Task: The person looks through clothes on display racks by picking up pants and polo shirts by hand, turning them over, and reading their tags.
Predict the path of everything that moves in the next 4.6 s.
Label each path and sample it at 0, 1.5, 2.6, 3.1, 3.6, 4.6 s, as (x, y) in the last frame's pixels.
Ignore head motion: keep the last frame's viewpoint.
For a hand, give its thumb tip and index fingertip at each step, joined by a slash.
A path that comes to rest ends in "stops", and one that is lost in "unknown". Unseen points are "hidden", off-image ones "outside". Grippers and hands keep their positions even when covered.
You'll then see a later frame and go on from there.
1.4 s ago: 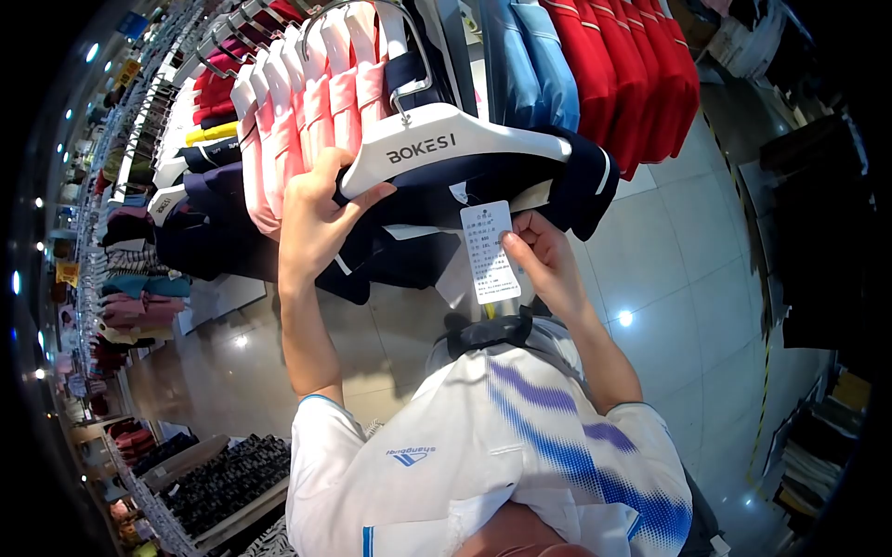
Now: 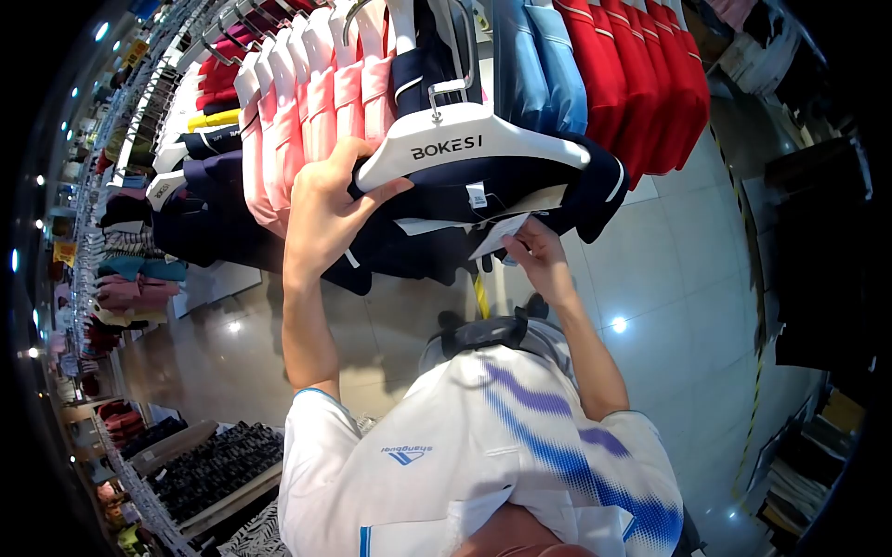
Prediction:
navy polo shirt on white hanger: (460, 202) (451, 205) (431, 242) (448, 232) (450, 231) (476, 257)
left hand: (400, 183)/(383, 153) (406, 183)/(387, 159) (405, 211)/(367, 194) (407, 210)/(368, 194) (409, 210)/(370, 192) (429, 232)/(399, 206)
right hand: (502, 240)/(502, 226) (492, 241)/(478, 222) (470, 216)/(470, 212) (479, 258)/(474, 240) (516, 271)/(502, 249) (582, 231)/(584, 183)

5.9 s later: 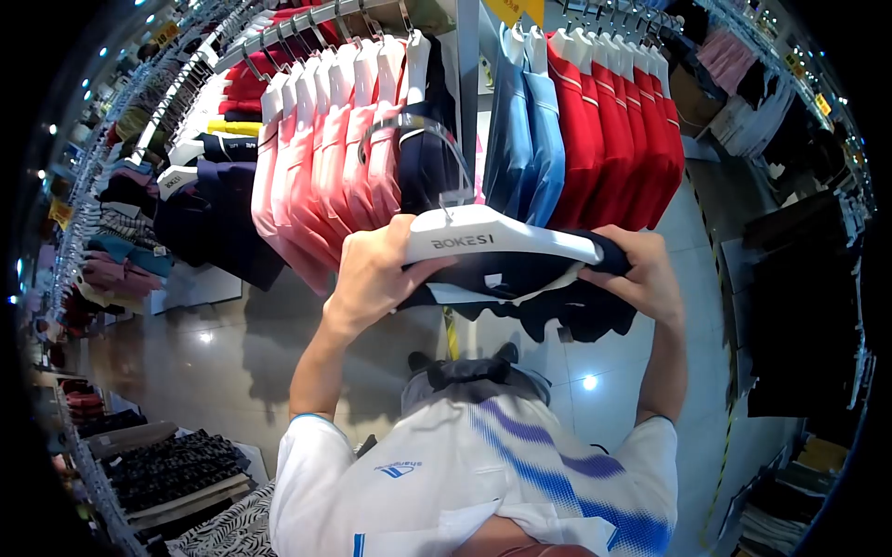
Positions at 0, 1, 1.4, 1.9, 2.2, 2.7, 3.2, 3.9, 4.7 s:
navy polo shirt on white hanger: (509, 285) (370, 227) (344, 259) (344, 282) (348, 287) (365, 272) (474, 335) (544, 306) (494, 256)
left hand: (451, 257)/(427, 223) (178, 262)/(159, 246) (125, 283)/(116, 270) (134, 310)/(125, 298) (148, 316)/(139, 305) (195, 325)/(172, 305) (445, 293)/(433, 256) (469, 223)/(443, 171) (441, 346)/(446, 339)
right hand: (586, 275)/(587, 245) (477, 301)/(476, 280) (484, 307)/(477, 294) (459, 332)/(474, 329) (456, 332)/(487, 324) (478, 317)/(478, 292) (602, 342)/(593, 279) (644, 331)/(656, 289) (698, 305)/(704, 251)

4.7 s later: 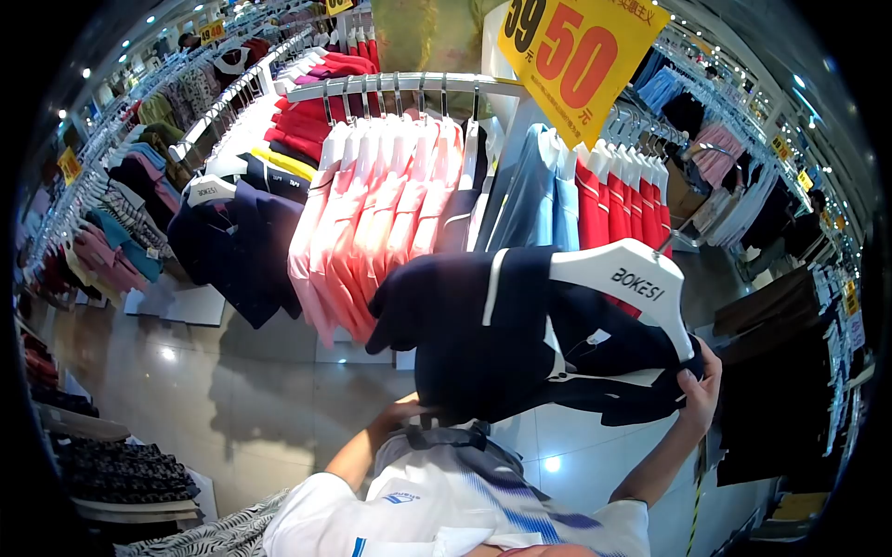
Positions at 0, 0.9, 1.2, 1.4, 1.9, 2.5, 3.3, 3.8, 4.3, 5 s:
navy polo shirt on white hanger: (509, 334) (533, 346) (511, 294) (506, 275) (510, 272) (490, 278) (484, 277) (491, 280) (490, 294) (487, 313)
left hand: (438, 411)/(442, 405) (477, 406)/(484, 395) (483, 390)/(487, 388) (483, 377)/(485, 374) (479, 371)/(483, 368) (452, 332)/(458, 334) (442, 325)/(450, 325) (447, 337)/(445, 333) (448, 329)/(429, 320) (421, 265)/(423, 276)
right hand: (682, 372)/(687, 334) (604, 323)/(619, 291) (568, 237)/(590, 223) (558, 201)/(579, 214) (549, 214)/(569, 223) (451, 403)/(458, 366) (488, 350)/(487, 347) (502, 325)/(492, 329) (517, 305)/(515, 316) (544, 320)/(544, 315)

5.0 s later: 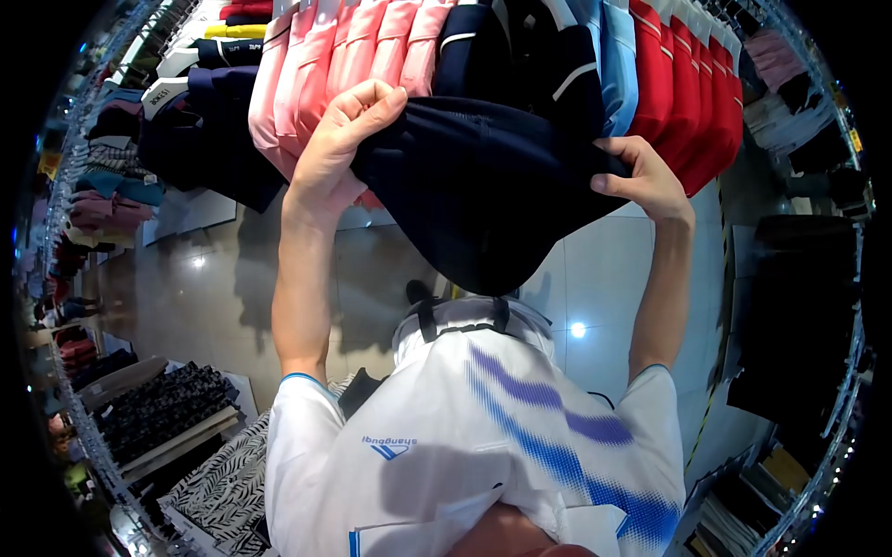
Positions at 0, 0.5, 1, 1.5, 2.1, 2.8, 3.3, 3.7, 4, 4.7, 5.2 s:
navy polo shirt on white hanger: (509, 160) (496, 165) (470, 153) (502, 182) (528, 179) (524, 179) (518, 162) (503, 160) (507, 163) (531, 172) (535, 172)
left hand: (396, 92)/(402, 108) (387, 89)/(436, 86) (392, 79)/(465, 75) (425, 166)/(409, 172) (504, 255)/(491, 241) (492, 254)/(489, 256) (466, 225)/(473, 235) (466, 222)/(468, 229) (480, 237)/(476, 239) (493, 261)/(497, 256) (502, 264)/(504, 260)
right hand: (593, 178)/(591, 171) (559, 218)/(562, 210) (458, 233)/(462, 215) (498, 234)/(480, 237) (513, 239)/(503, 229) (508, 240)/(501, 224) (494, 253)/(498, 221) (498, 245)/(499, 214) (477, 244)/(491, 214) (511, 247)/(519, 235) (519, 246)/(530, 235)

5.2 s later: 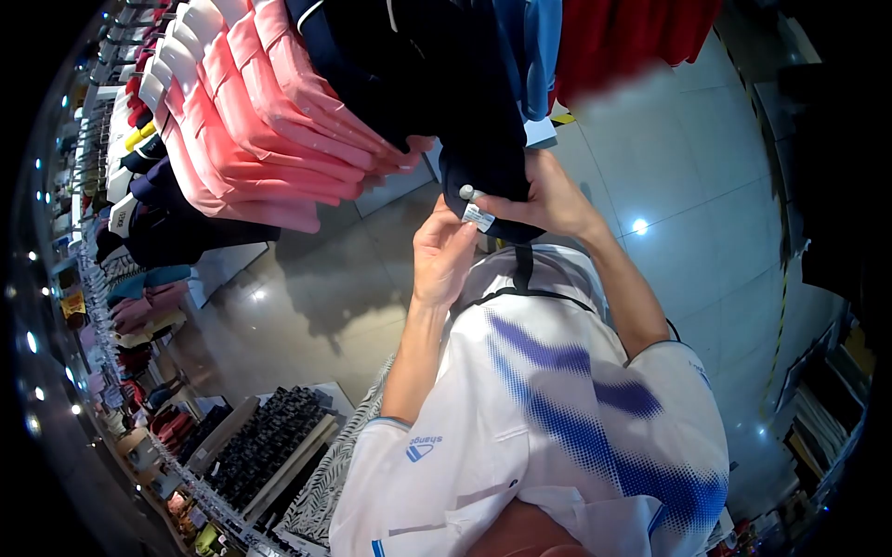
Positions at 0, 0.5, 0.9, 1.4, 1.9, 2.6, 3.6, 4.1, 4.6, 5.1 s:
navy polo shirt on white hanger: (467, 104) (469, 98) (466, 99) (463, 96) (460, 91) stops

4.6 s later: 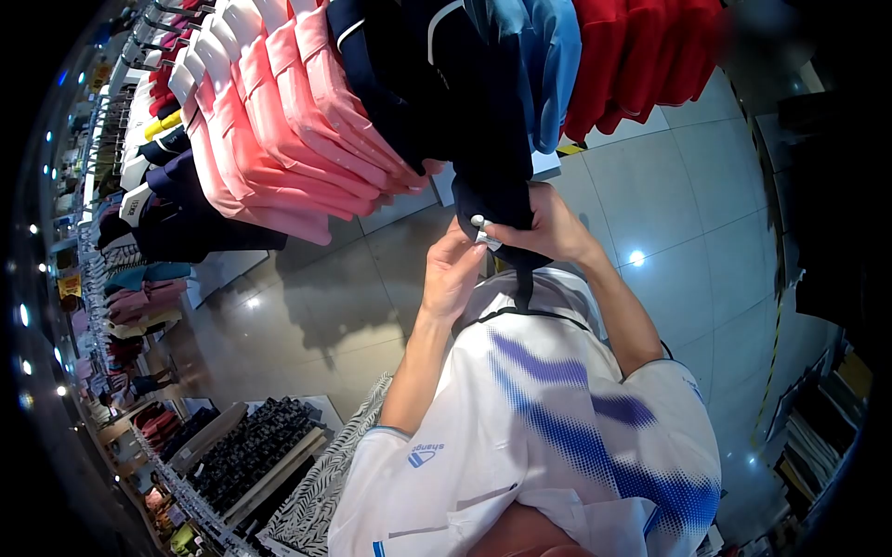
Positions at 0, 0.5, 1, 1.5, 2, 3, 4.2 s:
navy polo shirt on white hanger: (482, 123) (483, 123) (472, 111) (470, 107) (472, 87) (465, 71) (419, 63)
left hand: (486, 248)/(486, 235) (486, 250)/(486, 235) (471, 204)/(456, 177) (449, 165)/(442, 153) (452, 203)/(443, 208) (486, 237)/(477, 234) (467, 192)/(463, 185)
right hand: (492, 230)/(498, 211) (492, 230)/(502, 215) (494, 234)/(493, 217) (502, 249)/(503, 239) (622, 182)/(611, 155) (517, 249)/(507, 234) (453, 130)/(452, 122)

